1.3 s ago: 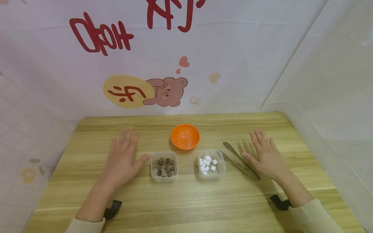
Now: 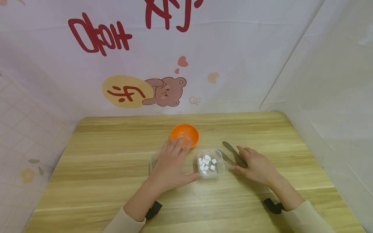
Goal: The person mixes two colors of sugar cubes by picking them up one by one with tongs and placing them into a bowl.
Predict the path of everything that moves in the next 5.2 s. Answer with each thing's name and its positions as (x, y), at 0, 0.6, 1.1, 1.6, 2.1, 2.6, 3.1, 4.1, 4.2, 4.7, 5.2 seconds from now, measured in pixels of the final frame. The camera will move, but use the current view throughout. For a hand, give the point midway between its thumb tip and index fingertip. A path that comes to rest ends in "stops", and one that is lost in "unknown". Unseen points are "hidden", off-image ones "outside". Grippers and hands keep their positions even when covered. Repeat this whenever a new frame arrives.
metal tongs: (234, 158) (234, 158) (234, 157) (235, 156) (239, 149) (239, 146) (236, 146) (223, 153) (222, 154) (214, 156) (214, 155)
left hand: (196, 159) (208, 164) stops
right hand: (237, 158) (237, 159) (236, 160) (240, 159) (246, 155) (246, 151) (243, 151) (231, 156) (230, 156) (228, 160) (228, 160)

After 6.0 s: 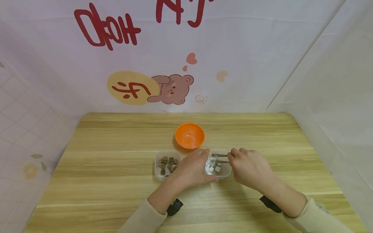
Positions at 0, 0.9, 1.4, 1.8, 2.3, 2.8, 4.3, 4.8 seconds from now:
metal tongs: (223, 159) (231, 146) (215, 137) (220, 137) (232, 146) (231, 156) (221, 160) (230, 156)
white sugar cube: hidden (209, 142) (197, 134) (191, 140) stops
right hand: (238, 162) (239, 149) (222, 139) (226, 140) (239, 149) (237, 158) (229, 163) (238, 158)

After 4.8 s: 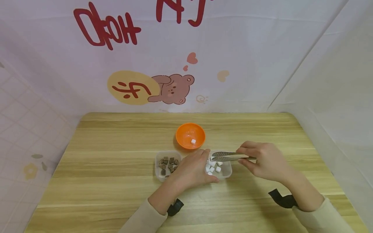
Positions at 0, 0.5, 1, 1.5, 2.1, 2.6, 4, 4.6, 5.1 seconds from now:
metal tongs: (231, 157) (225, 140) (213, 135) (224, 138) (234, 156) (225, 162) (231, 160) (223, 138) (215, 136)
white sugar cube: (212, 157) (205, 139) (193, 140) stops
white sugar cube: hidden hidden hidden hidden hidden hidden (210, 161) (204, 138) (187, 138)
right hand: (239, 159) (233, 143) (219, 136) (231, 142) (240, 158) (233, 164) (238, 161) (231, 142) (221, 139)

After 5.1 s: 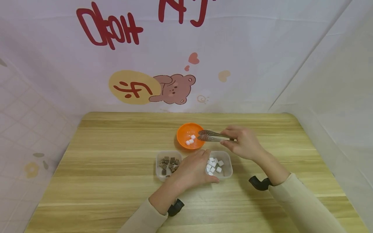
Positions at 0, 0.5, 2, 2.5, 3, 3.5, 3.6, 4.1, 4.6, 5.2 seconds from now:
metal tongs: (216, 137) (232, 142) (223, 160) (223, 160) (230, 156) (229, 142) (226, 139) (218, 137) (230, 141) (238, 153)
white sugar cube: hidden hidden hidden hidden (212, 157) (210, 141) (207, 138) (191, 140) stops
right hand: (222, 139) (238, 146) (233, 163) (233, 163) (239, 160) (237, 145) (234, 143) (224, 140) (237, 144) (243, 154)

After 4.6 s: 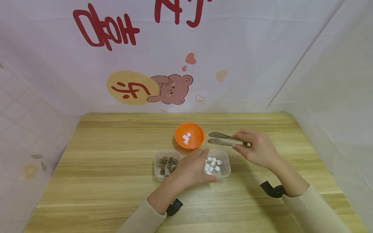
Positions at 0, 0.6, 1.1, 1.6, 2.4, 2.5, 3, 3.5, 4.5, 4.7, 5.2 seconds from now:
metal tongs: (227, 140) (235, 151) (230, 158) (224, 162) (221, 165) (220, 165) (219, 169) (224, 161) (210, 134) (210, 135) (221, 141)
white sugar cube: hidden hidden hidden hidden hidden hidden hidden (215, 163) (195, 135) (190, 143) (190, 143)
right hand: (234, 143) (241, 153) (239, 160) (241, 164) (240, 165) (240, 165) (236, 168) (239, 162) (217, 136) (216, 136) (227, 142)

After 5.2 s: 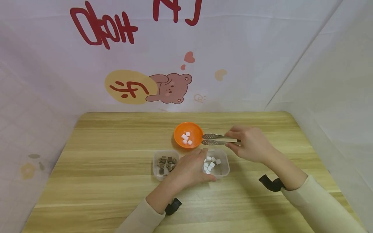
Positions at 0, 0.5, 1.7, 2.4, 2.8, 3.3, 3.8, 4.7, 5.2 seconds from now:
metal tongs: (220, 140) (229, 152) (218, 162) (224, 159) (229, 149) (216, 136) (213, 135) (231, 156) (219, 164)
white sugar cube: hidden hidden hidden (211, 161) (211, 152) (199, 137) (191, 137) stops
right hand: (226, 141) (236, 155) (235, 160) (235, 159) (236, 152) (222, 138) (219, 137) (239, 159) (235, 166)

